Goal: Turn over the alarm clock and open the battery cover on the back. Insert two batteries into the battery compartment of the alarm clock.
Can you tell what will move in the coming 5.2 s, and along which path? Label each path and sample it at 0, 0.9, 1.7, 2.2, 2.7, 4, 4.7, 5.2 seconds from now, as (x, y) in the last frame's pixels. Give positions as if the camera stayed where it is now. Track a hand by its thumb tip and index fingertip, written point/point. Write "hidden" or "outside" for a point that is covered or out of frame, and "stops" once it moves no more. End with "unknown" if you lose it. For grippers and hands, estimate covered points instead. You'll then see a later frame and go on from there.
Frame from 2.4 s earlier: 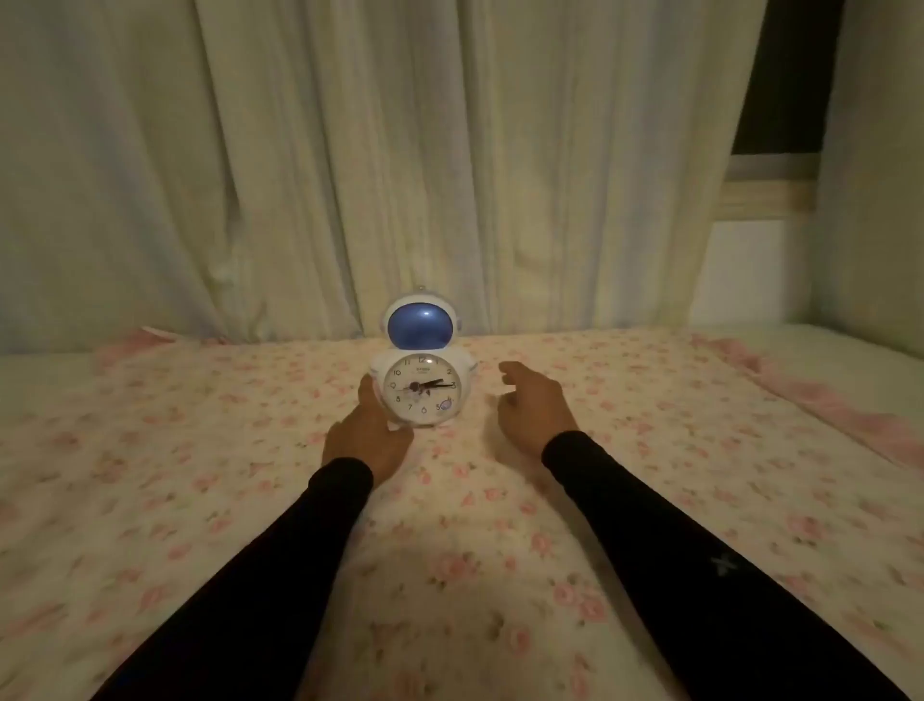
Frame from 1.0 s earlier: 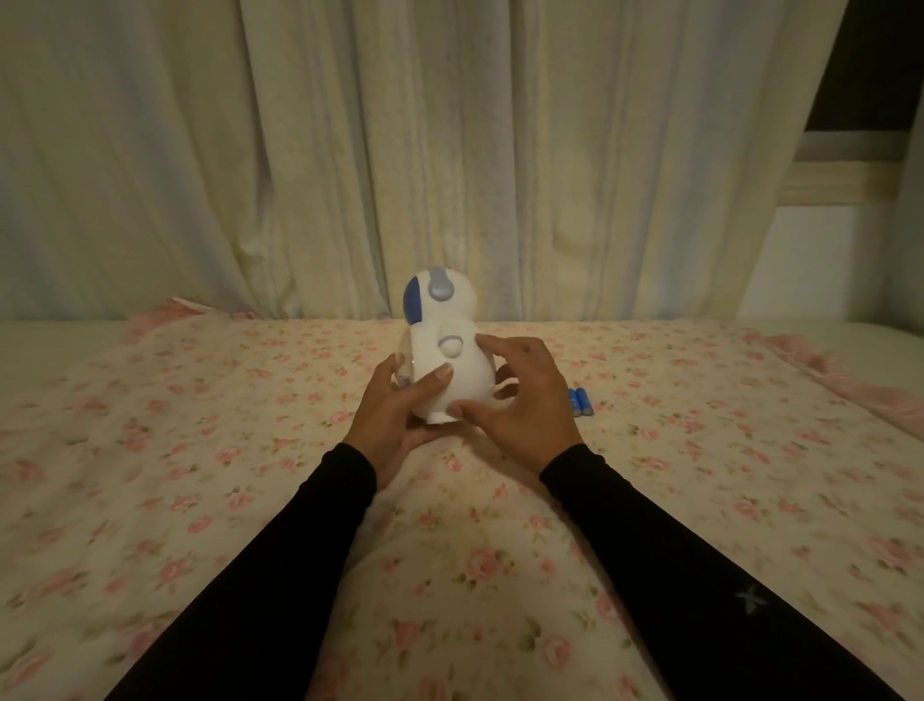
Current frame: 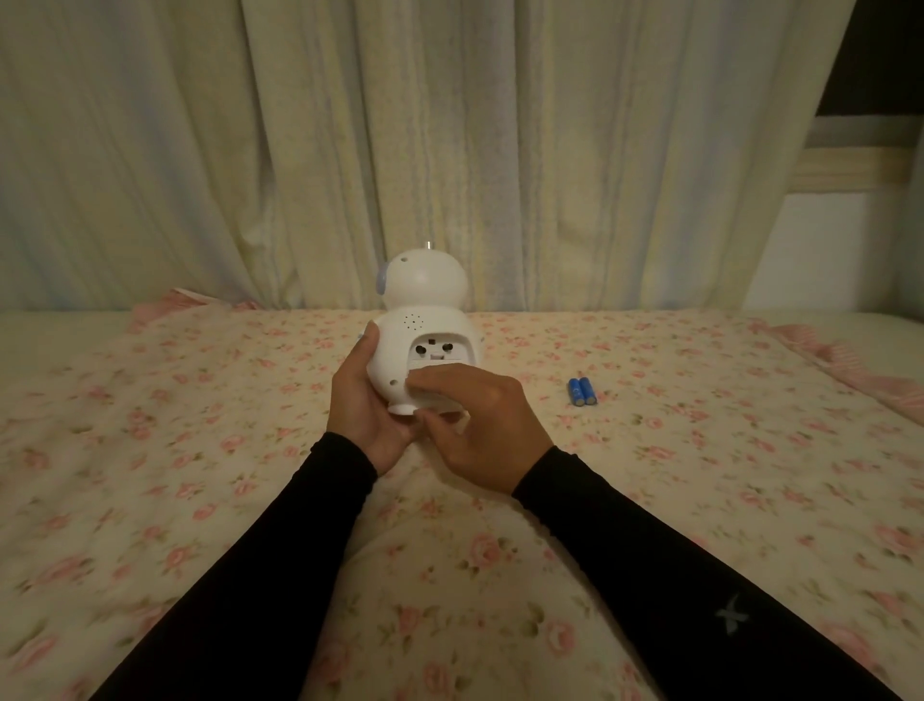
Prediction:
white astronaut alarm clock: (426, 330) (431, 335) (426, 331) (412, 329) (401, 326) (404, 326) (403, 328) (411, 328)
white battery cover: hidden (439, 387) (434, 389) (433, 427) (441, 461) stops
blue AA battery: (575, 392) (575, 392) (575, 392) (575, 392) (575, 392) (516, 393) (472, 365) (450, 376)
left hand: (381, 330)/(429, 341) (392, 335)/(425, 343) (388, 336)/(427, 346) (373, 334)/(413, 341) (364, 335)/(406, 340) (365, 336)/(407, 341) (366, 338)/(409, 346) (371, 336)/(417, 344)
right hand: (426, 406)/(418, 376) (448, 395)/(446, 361) (452, 384)/(455, 371) (445, 401)/(440, 414) (470, 402)/(457, 411) (510, 394)/(520, 408) (470, 372)/(469, 347) (459, 377)/(471, 372)

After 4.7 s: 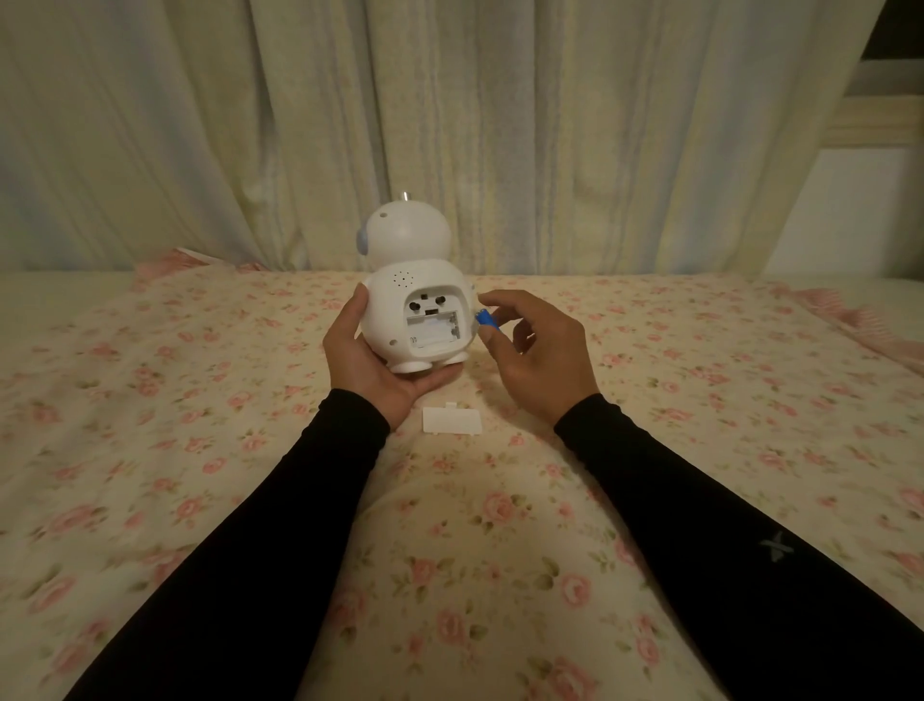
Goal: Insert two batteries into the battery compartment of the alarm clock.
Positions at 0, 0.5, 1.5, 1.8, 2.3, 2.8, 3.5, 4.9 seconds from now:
white astronaut alarm clock: (414, 283) (422, 284) (426, 285) (433, 287) (440, 290) (418, 283) (424, 284) (426, 284)
blue AA battery: (488, 319) (465, 330) (438, 341) (438, 345) (444, 347) (435, 337) stops
blue AA battery: hidden hidden hidden hidden hidden hidden (547, 355) (493, 304)
left hand: (376, 292)/(420, 302) (382, 290)/(428, 301) (384, 292)/(432, 304) (392, 292)/(435, 305) (397, 295)/(438, 306) (377, 291)/(426, 300) stops
right hand: (485, 328)/(483, 302) (473, 333)/(485, 328) (468, 341)/(467, 332) (470, 343)/(467, 342) (473, 344)/(466, 346) (532, 331)/(534, 320) (541, 354)/(556, 366) (496, 311)/(501, 293)

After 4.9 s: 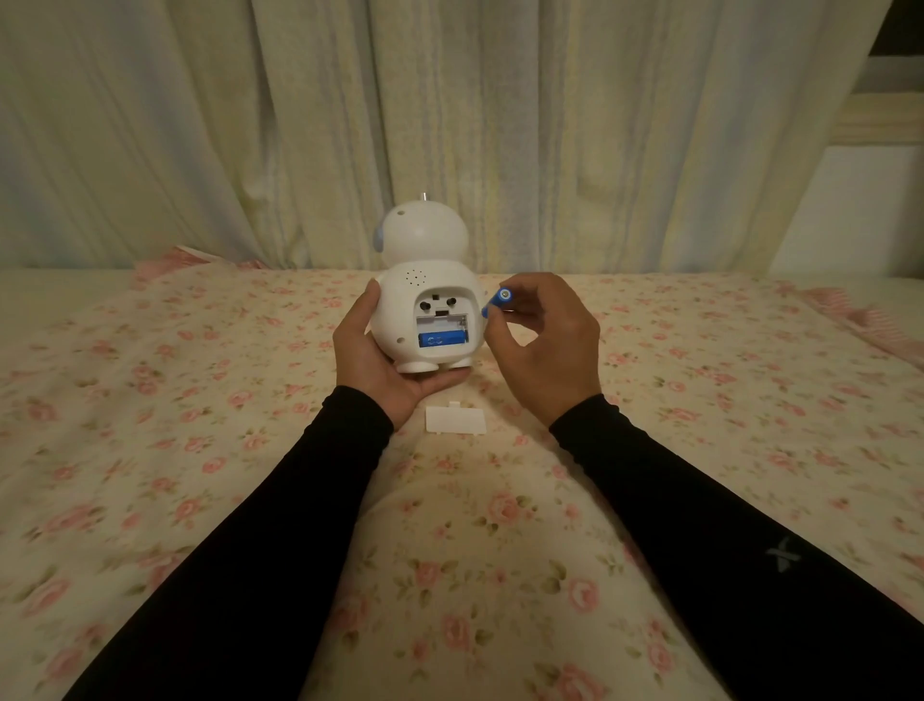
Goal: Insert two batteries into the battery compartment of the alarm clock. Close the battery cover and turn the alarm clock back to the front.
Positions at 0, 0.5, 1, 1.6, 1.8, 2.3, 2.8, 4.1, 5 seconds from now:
white astronaut alarm clock: (427, 283) (434, 284) (436, 285) (437, 286) (437, 285) (434, 284) (420, 282) (445, 289) (448, 290)
white battery cover: (455, 419) (455, 419) (455, 419) (455, 419) (455, 419) (455, 419) (455, 419) (451, 338) (452, 347)
blue AA battery: (497, 302) (459, 327) (439, 326) (448, 326) (451, 325) (450, 325) (434, 319) hidden hidden
left hand: (385, 289)/(432, 303) (391, 286)/(444, 302) (390, 280)/(445, 301) (395, 280)/(446, 301) (395, 281)/(445, 300) (393, 282)/(443, 303) (374, 283)/(434, 299) (394, 283)/(449, 305) (400, 284)/(451, 305)
right hand: (499, 310)/(504, 292) (471, 330)/(463, 312) (454, 344)/(441, 335) (450, 355)/(438, 334) (454, 354)/(439, 331) (451, 352)/(434, 327) (470, 369)/(463, 372) (477, 316)/(473, 315) (476, 321)/(471, 319)

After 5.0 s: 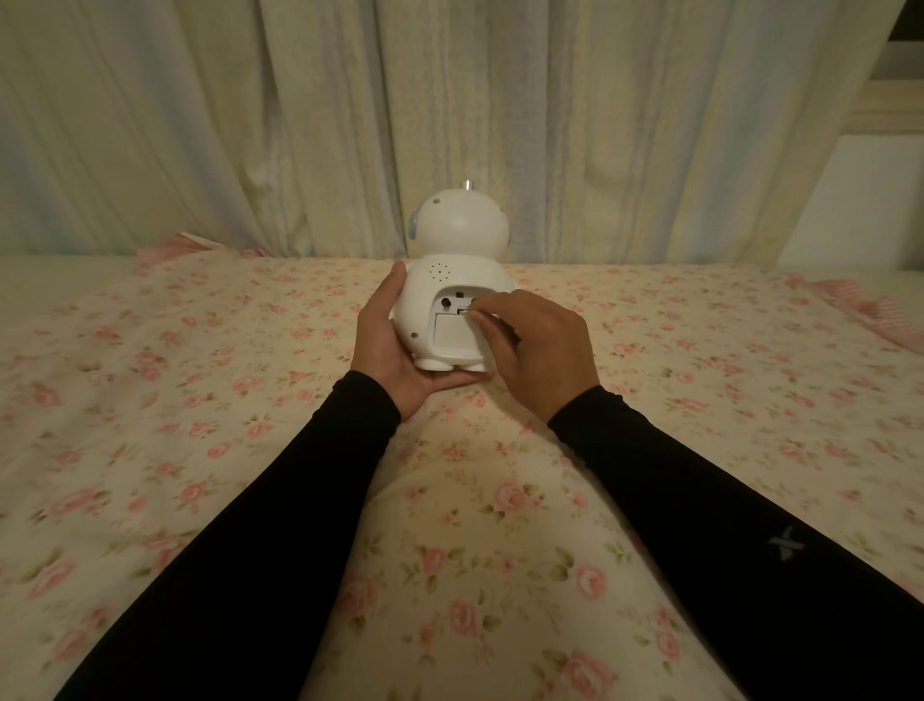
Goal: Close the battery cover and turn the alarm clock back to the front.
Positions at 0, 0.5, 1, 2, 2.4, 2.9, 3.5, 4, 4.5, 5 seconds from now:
white astronaut alarm clock: (455, 278) (456, 277) (456, 277) (439, 270) (450, 272) (461, 291) (464, 289) (462, 285) (470, 278) (483, 278)
left hand: (406, 270)/(457, 292) (406, 271)/(457, 293) (409, 271)/(455, 294) (392, 271)/(436, 283) (408, 272)/(432, 277) (418, 290)/(432, 302) (431, 290)/(445, 286) (434, 289)/(417, 285) (455, 311)/(424, 294) (448, 323)/(441, 325)
right hand: (483, 308)/(478, 306) (479, 314)/(475, 308) (472, 321)/(466, 312) (505, 311)/(496, 296) (476, 328)/(488, 306) (497, 341)/(513, 350) (440, 348)/(503, 359) (468, 327)/(513, 343) (517, 300)/(522, 318) (525, 299)/(518, 335)

